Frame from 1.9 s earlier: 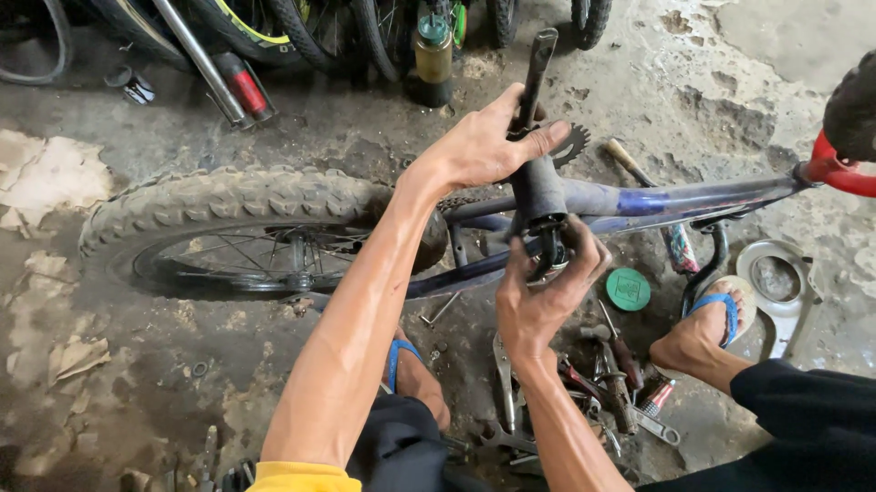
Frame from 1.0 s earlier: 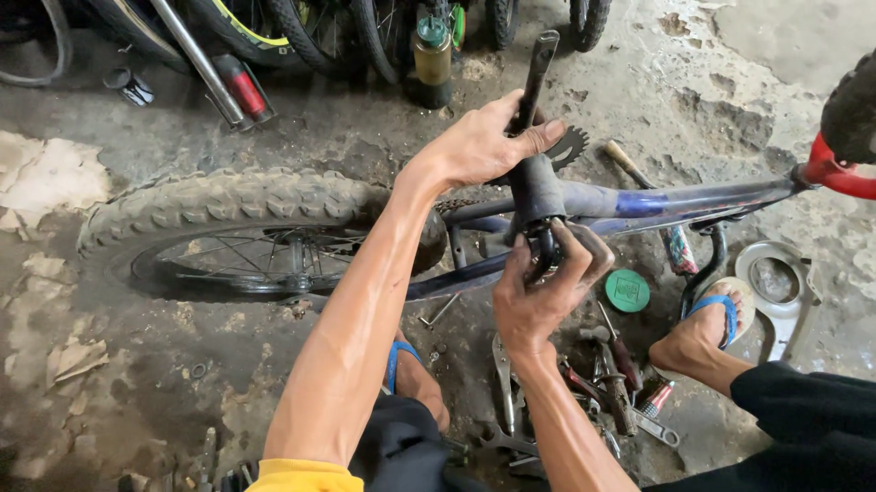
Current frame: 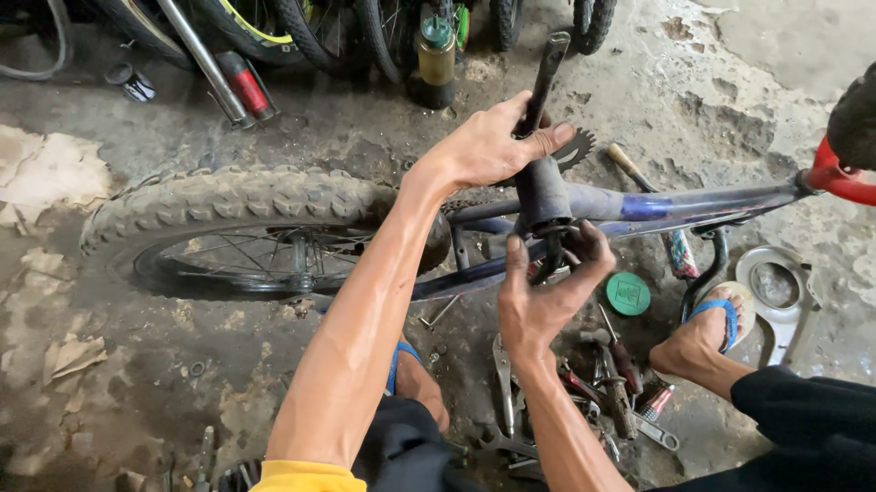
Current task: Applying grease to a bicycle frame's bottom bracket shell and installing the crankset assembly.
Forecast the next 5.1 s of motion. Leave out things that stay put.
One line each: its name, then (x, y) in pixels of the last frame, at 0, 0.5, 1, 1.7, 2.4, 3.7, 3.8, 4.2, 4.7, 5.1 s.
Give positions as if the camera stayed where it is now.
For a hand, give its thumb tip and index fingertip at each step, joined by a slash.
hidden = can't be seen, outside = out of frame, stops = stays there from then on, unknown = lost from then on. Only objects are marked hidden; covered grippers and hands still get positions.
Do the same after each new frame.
right hand: (520, 237)/(578, 224) (534, 236)/(577, 231) (540, 235)/(575, 231) (524, 247)/(576, 229) (533, 246)/(569, 230) (528, 244)/(557, 230) (531, 239)/(577, 228) (532, 238)/(581, 225) (537, 235)/(573, 230) (542, 233)/(578, 228)

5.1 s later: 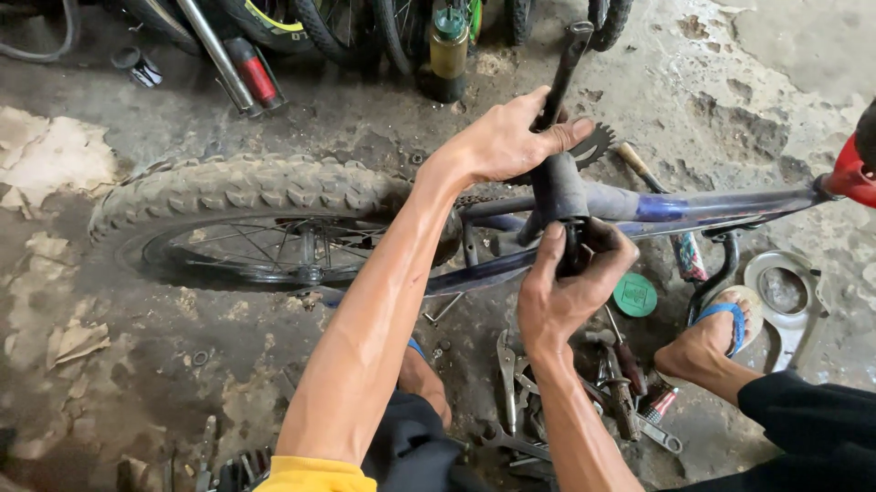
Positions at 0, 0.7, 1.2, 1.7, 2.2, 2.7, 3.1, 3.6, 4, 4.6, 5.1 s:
right hand: (556, 229)/(593, 224) (540, 248)/(555, 236) (541, 245)/(584, 228) (541, 240)/(589, 228) (540, 242)/(590, 230) (540, 241)/(588, 229) (543, 242)/(582, 233) (544, 243)/(586, 233) (543, 247)/(567, 233) (547, 240)/(585, 230) (551, 237)/(586, 229)

